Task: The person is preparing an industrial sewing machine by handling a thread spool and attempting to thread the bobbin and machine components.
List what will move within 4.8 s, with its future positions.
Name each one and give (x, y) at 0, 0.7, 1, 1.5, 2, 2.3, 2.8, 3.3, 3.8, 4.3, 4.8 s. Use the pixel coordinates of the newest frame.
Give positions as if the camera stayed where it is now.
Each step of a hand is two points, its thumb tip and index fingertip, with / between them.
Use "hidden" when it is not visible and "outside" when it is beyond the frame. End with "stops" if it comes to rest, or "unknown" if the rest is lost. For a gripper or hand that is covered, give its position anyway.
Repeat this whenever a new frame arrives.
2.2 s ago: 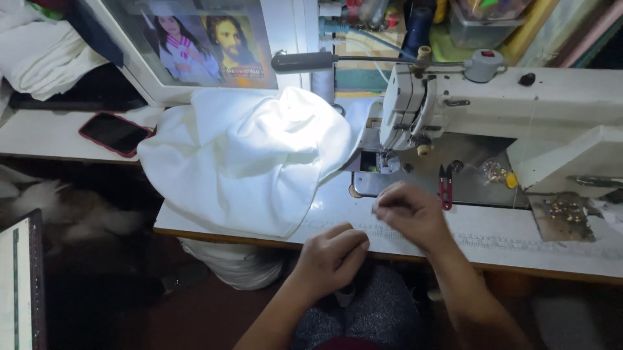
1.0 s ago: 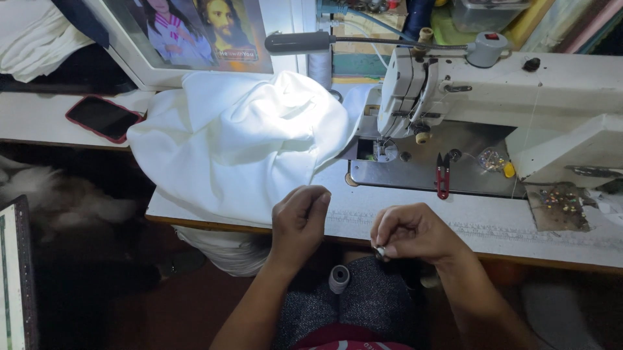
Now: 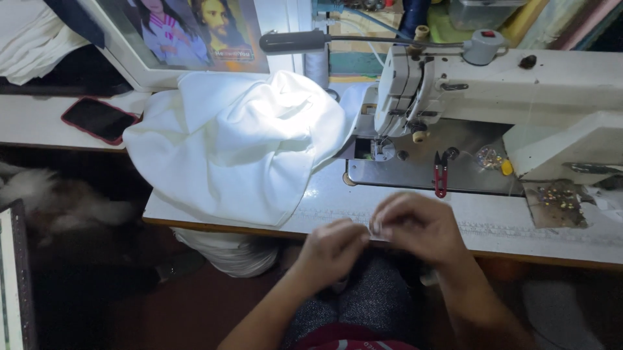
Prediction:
small metal bobbin with white thread: (375, 228) (366, 255) (358, 258) (370, 200) (359, 266) (356, 249) (358, 272) (353, 235) (324, 224) (144, 204) (162, 203)
left hand: (364, 235)/(365, 239) (359, 232)/(358, 235) (355, 227)/(355, 231) (363, 231)/(361, 236) (357, 228)/(357, 234) (356, 233)/(357, 238) (354, 236)/(357, 239) (349, 244)/(353, 225) (328, 233)/(323, 217) (150, 208)/(127, 202) (170, 210)/(147, 201)
right hand: (375, 235)/(376, 227) (367, 256)/(369, 253) (363, 251)/(363, 250) (368, 211)/(371, 208) (362, 257)/(364, 253) (360, 249)/(360, 242) (362, 268)/(360, 263) (358, 238)/(359, 226) (336, 228)/(322, 203) (392, 240)/(383, 254) unknown

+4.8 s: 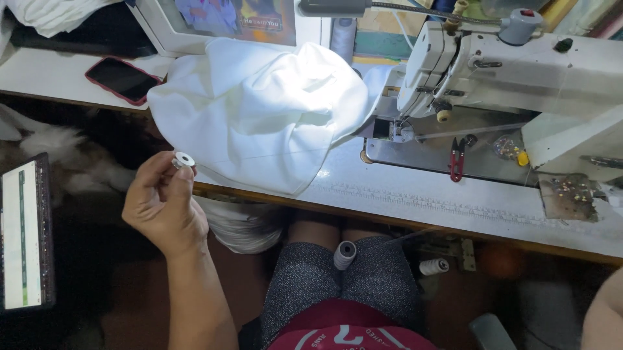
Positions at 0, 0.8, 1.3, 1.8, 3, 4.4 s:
small metal bobbin with white thread: (184, 160) (339, 201) (343, 214) (339, 220) (353, 221) (335, 217)
left hand: (191, 168)/(171, 157) (342, 208)/(341, 194) (341, 223)/(341, 213) (337, 227)/(338, 216) (353, 233)/(352, 221) (335, 222)/(335, 211)

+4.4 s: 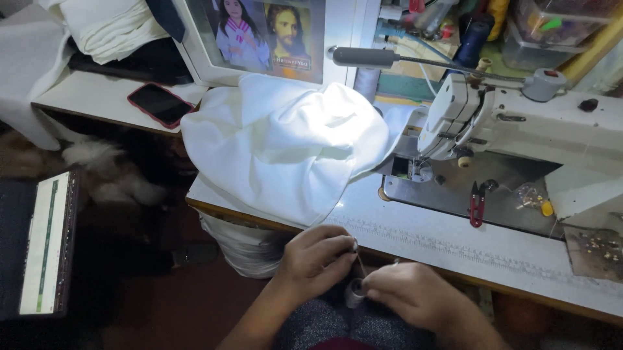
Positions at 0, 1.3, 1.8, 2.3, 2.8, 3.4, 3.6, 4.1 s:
small metal bobbin with white thread: (353, 247) (365, 245) (386, 270) (366, 240) (393, 267) (387, 262) (370, 239) (380, 248)
left hand: (353, 252)/(353, 241) (366, 254)/(367, 243) (384, 277)/(385, 270) (365, 244)/(364, 237) (392, 274)/(392, 267) (385, 268)/(384, 261) (368, 244)/(369, 234) (380, 254)/(383, 248)
right hand: (368, 294)/(363, 296) (370, 292)/(365, 295) (390, 230)/(387, 237) (367, 286)/(373, 293) (394, 236)/(392, 242) (397, 239)/(389, 246) (370, 289)/(377, 296) (386, 229)/(384, 242)

